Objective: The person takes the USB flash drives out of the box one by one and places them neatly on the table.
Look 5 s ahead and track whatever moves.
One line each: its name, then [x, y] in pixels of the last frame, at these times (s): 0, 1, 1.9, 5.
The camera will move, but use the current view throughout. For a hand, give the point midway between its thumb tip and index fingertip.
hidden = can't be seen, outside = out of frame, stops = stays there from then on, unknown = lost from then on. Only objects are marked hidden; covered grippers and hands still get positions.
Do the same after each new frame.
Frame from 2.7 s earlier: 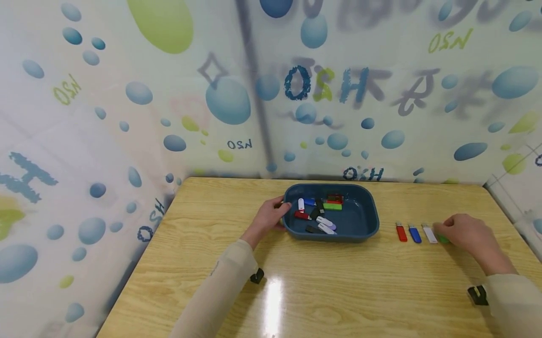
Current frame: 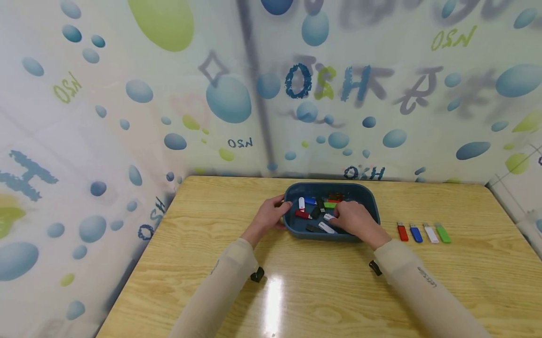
white and purple USB flash drive: [331, 219] [332, 218] [345, 205] [456, 233]
right hand: [329, 223] [331, 223] [343, 209] [454, 227]

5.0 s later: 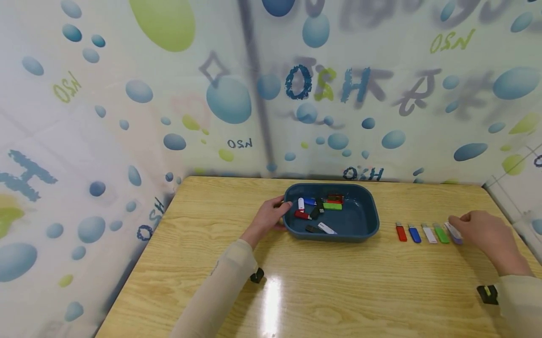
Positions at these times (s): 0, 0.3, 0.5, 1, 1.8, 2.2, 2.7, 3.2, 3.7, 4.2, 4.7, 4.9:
white and purple USB flash drive: [326, 228] [326, 228] [326, 228] [326, 228] [324, 227] [326, 226] [332, 219] [334, 216] [335, 214] [342, 208] [365, 200] [380, 198]
right hand: [452, 227] [429, 208] [400, 205] [334, 217] [322, 230] [325, 230] [330, 224] [333, 219] [334, 217] [341, 213] [363, 206] [377, 204]

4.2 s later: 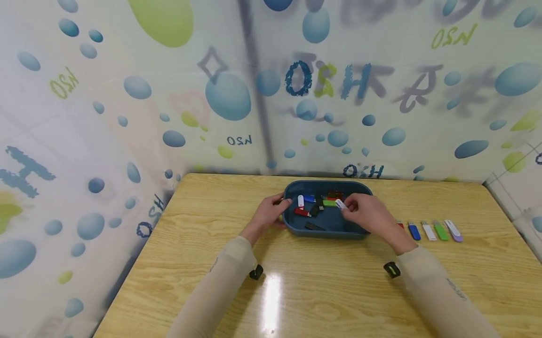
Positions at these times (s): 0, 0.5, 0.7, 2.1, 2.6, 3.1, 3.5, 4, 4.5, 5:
white and purple USB flash drive: [341, 206] [365, 198] [380, 196] hidden hidden [465, 232] stops
right hand: [340, 210] [362, 204] [377, 201] unknown

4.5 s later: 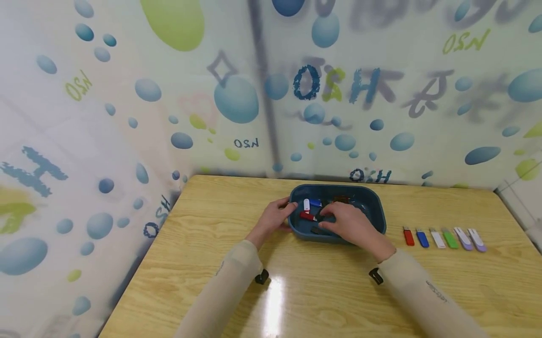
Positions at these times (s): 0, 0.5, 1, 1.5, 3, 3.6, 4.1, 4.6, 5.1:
long black USB flash drive: [318, 231] [317, 230] [317, 227] [329, 213] [415, 254] [415, 257] stops
right hand: [316, 222] [313, 233] [314, 232] [326, 217] [408, 253] [410, 262] [409, 253] [393, 221] [348, 208]

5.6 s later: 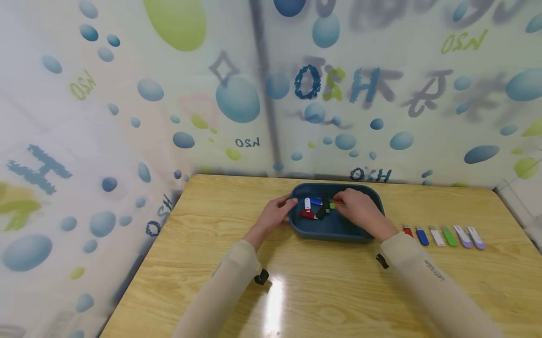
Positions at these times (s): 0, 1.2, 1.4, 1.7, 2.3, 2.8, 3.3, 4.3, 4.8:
bright green capped USB flash drive: [334, 206] [338, 211] [344, 208] [367, 203] [420, 228] [433, 251] [430, 256] [432, 262] [432, 262]
left hand: [291, 197] [289, 200] [289, 200] [289, 200] [289, 200] [288, 200] [288, 200] [307, 202] [305, 216]
right hand: [331, 205] [338, 215] [341, 211] [362, 207] [416, 227] [427, 249] [426, 256] [388, 214] [378, 213]

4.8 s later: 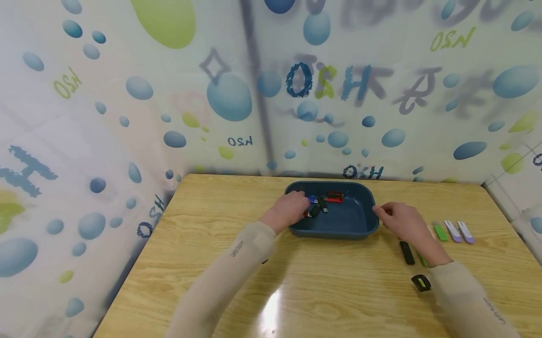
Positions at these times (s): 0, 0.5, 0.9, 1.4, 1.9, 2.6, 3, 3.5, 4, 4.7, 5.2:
dark red USB flash drive: [304, 211] [306, 209] [308, 208] [293, 197] [267, 207] [255, 223] stops
left hand: [299, 214] [300, 212] [302, 208] [290, 202] [264, 211] [249, 229] [250, 228] [252, 215] [285, 193] [303, 202] [299, 205]

